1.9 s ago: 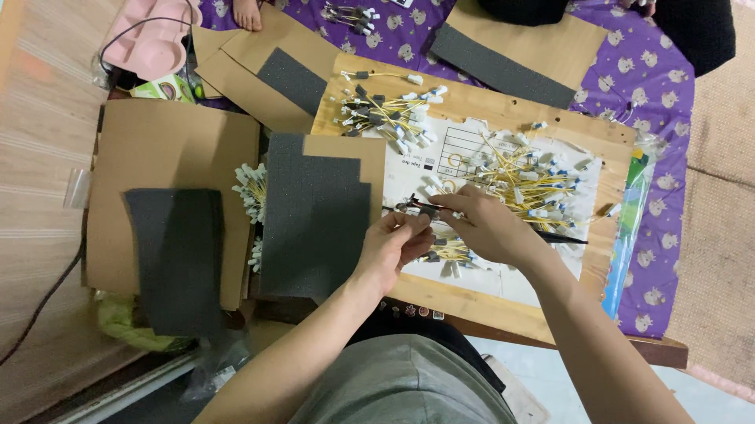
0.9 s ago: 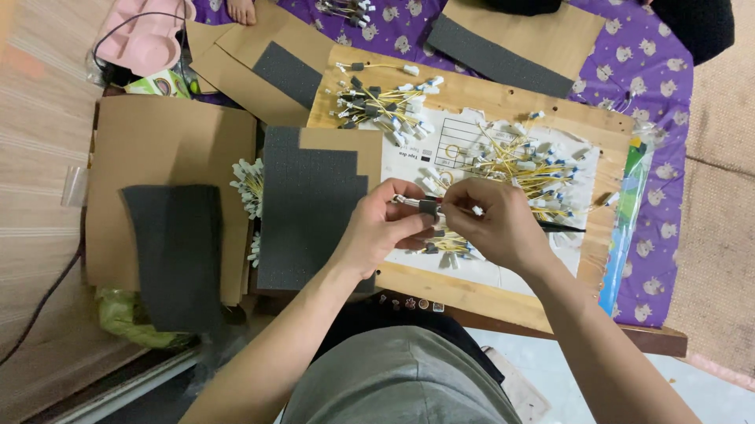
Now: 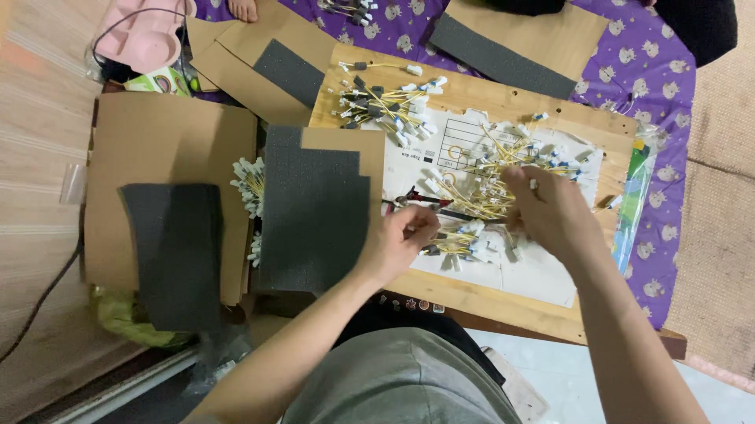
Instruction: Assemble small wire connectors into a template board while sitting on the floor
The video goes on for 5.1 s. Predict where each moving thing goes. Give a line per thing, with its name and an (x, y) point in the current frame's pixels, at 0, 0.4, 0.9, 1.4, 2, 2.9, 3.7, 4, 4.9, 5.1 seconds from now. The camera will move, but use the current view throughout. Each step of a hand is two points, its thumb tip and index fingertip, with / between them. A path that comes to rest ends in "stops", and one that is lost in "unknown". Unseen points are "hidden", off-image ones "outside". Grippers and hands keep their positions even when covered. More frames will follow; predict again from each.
yellow wire with white connectors: hidden (479, 206) (454, 208) (428, 197) (429, 203) (429, 201) (430, 201) (431, 201) (432, 206) (437, 208)
small dark foam strip: (365, 191) (365, 188) (376, 160) (386, 151) (411, 209) (430, 209) (431, 210) (431, 209) (433, 205) (438, 210)
left hand: (434, 233)/(440, 224) (368, 203)/(373, 179) (397, 191)/(368, 167) (410, 185)/(380, 161) (407, 222)/(399, 218) (431, 218)/(419, 221) (430, 219)/(420, 221) (430, 217)/(421, 219) (406, 188)/(439, 210) (420, 181)/(444, 199)
right hand: (500, 173)/(499, 189) (490, 185)/(478, 153) (500, 152)/(459, 139) (442, 201)/(436, 192) (438, 209)/(436, 203) (443, 208)/(442, 195) (443, 207)/(444, 195) (443, 209)/(444, 197) (446, 200)/(451, 198) (449, 215)/(454, 214)

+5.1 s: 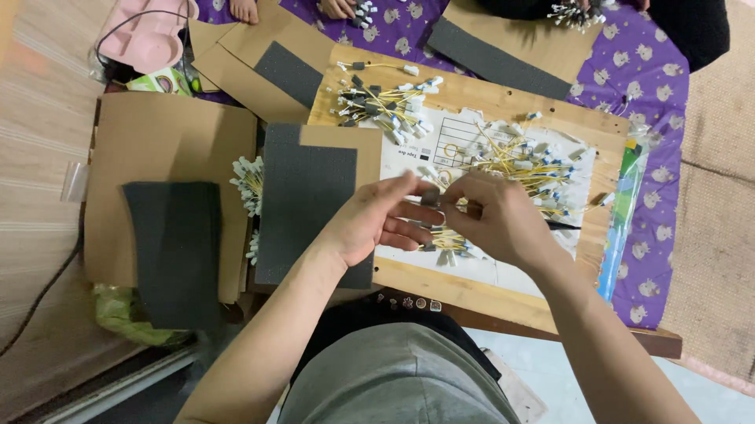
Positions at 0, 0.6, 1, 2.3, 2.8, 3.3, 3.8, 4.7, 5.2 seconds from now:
yellow wire with white connectors: (429, 199) (430, 208) (426, 222) hidden hidden hidden hidden hidden hidden
small dark foam strip: (429, 198) (432, 206) (431, 221) hidden hidden hidden hidden hidden hidden
yellow wire with white connectors: hidden hidden hidden (544, 145) (496, 161) (425, 190) (423, 194) (424, 194) (433, 199)
small dark foam strip: hidden hidden (293, 136) (293, 136) (293, 136) (287, 132) (424, 207) (425, 201) (434, 197)
yellow wire with white connectors: hidden hidden hidden hidden hidden hidden (447, 186) (450, 186) (468, 179)
yellow wire with white connectors: hidden hidden hidden hidden hidden hidden (441, 189) (444, 192) (459, 184)
left hand: (412, 171)/(437, 191) (405, 184)/(407, 151) (434, 235)/(430, 167) (297, 158)/(304, 129) (301, 155)/(307, 128) (306, 153)/(293, 124) (422, 217)/(417, 220) (431, 199)/(429, 218) (421, 185)/(439, 187)
right hand: (441, 206)/(446, 205) (444, 212)/(447, 211) (448, 225)/(445, 230) (567, 135)/(555, 126) (490, 177)/(480, 181) (426, 195)/(429, 193) (435, 202)/(435, 190) (439, 198)/(445, 194) (444, 205)/(450, 202)

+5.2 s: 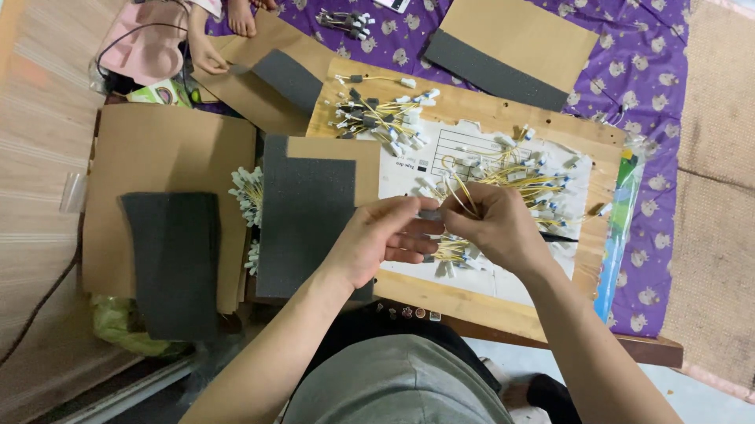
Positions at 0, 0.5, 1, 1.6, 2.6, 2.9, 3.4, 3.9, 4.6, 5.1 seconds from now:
yellow wire with white connectors: (429, 214) (424, 213) (414, 232) hidden hidden hidden hidden hidden hidden hidden
yellow wire with white connectors: (464, 194) (462, 203) (454, 201) (444, 199) (420, 205) (423, 207) (417, 205) (422, 207) stops
small dark foam strip: hidden hidden hidden (350, 173) (350, 177) (349, 178) (368, 179) (423, 217) (422, 213) (425, 202)
yellow wire with white connectors: (455, 199) (451, 206) hidden hidden (437, 196) (437, 202) (435, 200) (439, 202) (442, 203) (445, 198)
left hand: (417, 202)/(435, 202) (392, 193)/(411, 181) (424, 235)/(427, 219) (391, 234)/(395, 230) (348, 195)/(354, 162) (347, 193)/(345, 173) (368, 190)/(357, 182) (418, 226)/(412, 226) (422, 208)/(403, 215) (401, 193)/(423, 202)
right hand: (441, 220)/(447, 217) (442, 226)/(443, 224) (449, 204)/(434, 220) (441, 207)/(439, 202) (426, 205)/(424, 203) (420, 211)/(424, 208) (424, 212)/(428, 210) (430, 214)/(434, 206) (435, 220)/(439, 213) (438, 213)/(440, 207)

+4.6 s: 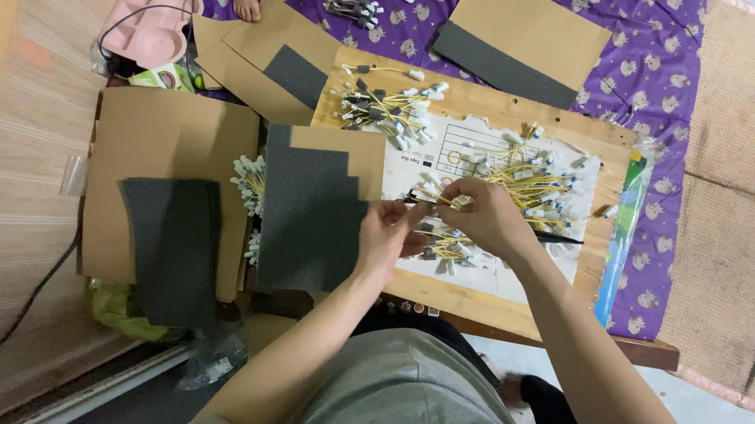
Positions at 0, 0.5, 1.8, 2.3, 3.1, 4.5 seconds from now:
yellow wire with white connectors: (427, 204) (428, 202) (419, 218) (416, 223) hidden hidden
yellow wire with white connectors: (446, 199) (450, 194) (447, 197) (453, 202) (428, 206) (423, 204)
small dark foam strip: hidden hidden (352, 189) (352, 189) (355, 192) (424, 212)
left hand: (425, 203)/(406, 210) (406, 188)/(427, 198) (425, 231)/(412, 183) (425, 223)/(415, 207) (354, 205)/(359, 193) (421, 221)/(417, 221)
right hand: (439, 216)/(443, 209) (442, 210)/(445, 203) (432, 213)/(441, 222) (447, 185)/(440, 198) (437, 210)/(428, 188) (438, 211)/(429, 183)

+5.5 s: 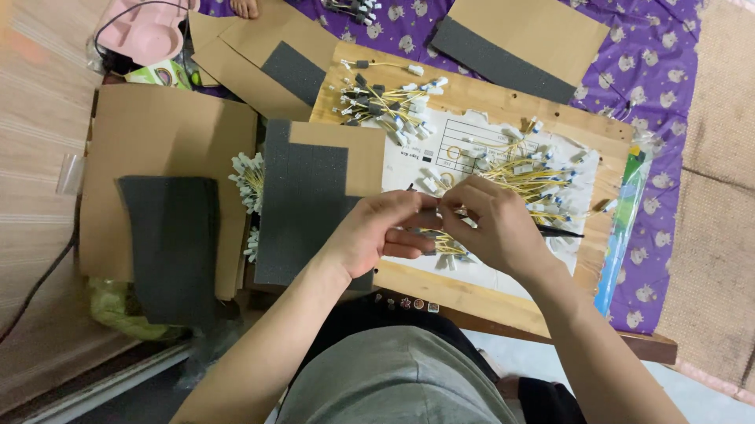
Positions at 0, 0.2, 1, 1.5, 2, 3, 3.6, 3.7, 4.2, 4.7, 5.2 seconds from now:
yellow wire with white connectors: (429, 210) (423, 205) (425, 216) (425, 218) (447, 233) hidden hidden hidden hidden hidden hidden
yellow wire with white connectors: hidden hidden hidden hidden hidden (474, 179) (424, 197) (425, 197) (426, 197) (429, 198) (428, 211)
small dark foam strip: hidden hidden hidden hidden (343, 159) (344, 163) (373, 180) (392, 204) (426, 203) (431, 197) (432, 216)
left hand: (417, 197)/(435, 199) (436, 221)/(428, 186) (423, 226)/(417, 180) (436, 232)/(431, 186) (440, 235)/(454, 227) (345, 179)/(349, 155) (376, 186)/(362, 179) (398, 214)/(391, 196) (423, 209)/(416, 209) (410, 201)/(427, 225) (432, 225)/(435, 193)
right hand: (442, 208)/(447, 209) (437, 207)/(445, 212) (439, 222)/(441, 222) (443, 224)/(442, 227) (513, 181)/(509, 175) (482, 186)/(475, 177) (440, 203)/(436, 195) (440, 206)/(434, 194) (442, 205)/(433, 195) (444, 199)/(445, 192) (446, 215)/(442, 209)

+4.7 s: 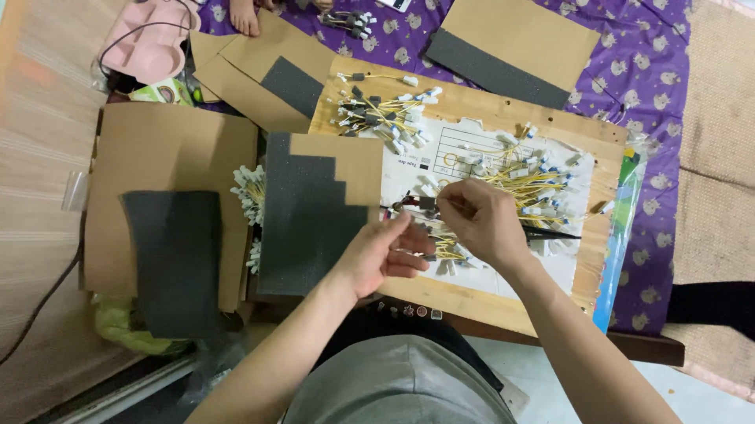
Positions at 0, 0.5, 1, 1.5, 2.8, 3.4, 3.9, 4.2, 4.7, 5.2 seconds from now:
dark foam sheet on brown backing: (321, 216) (321, 216) (321, 216) (321, 216) (333, 234) stops
yellow wire with white connectors: (426, 205) (425, 217) (425, 222) (436, 238) hidden hidden hidden hidden hidden hidden
small dark foam strip: (427, 204) (428, 223) (425, 225) hidden hidden hidden hidden hidden hidden hidden
yellow wire with white connectors: hidden hidden hidden hidden (500, 124) (453, 199) (428, 204) stops
small dark foam strip: hidden hidden hidden (284, 147) (304, 145) (302, 146) (301, 148) (357, 169) (425, 213) (431, 212)
left hand: (407, 208)/(425, 232) (429, 231)/(431, 200) (414, 227)/(410, 178) (427, 244)/(445, 223) (315, 159)/(318, 135) (320, 165)/(313, 158) (317, 164)/(307, 143) (356, 185)/(349, 175) (423, 224)/(415, 225) (432, 225)/(422, 229)
right hand: (440, 206)/(441, 199) (443, 221)/(438, 216) (445, 228)/(442, 222) (448, 245)/(443, 243) (503, 144)/(506, 145) (453, 201)/(458, 200) (434, 207)/(433, 203) (426, 206)/(430, 203) (439, 209)/(436, 204) (440, 210)/(436, 205)

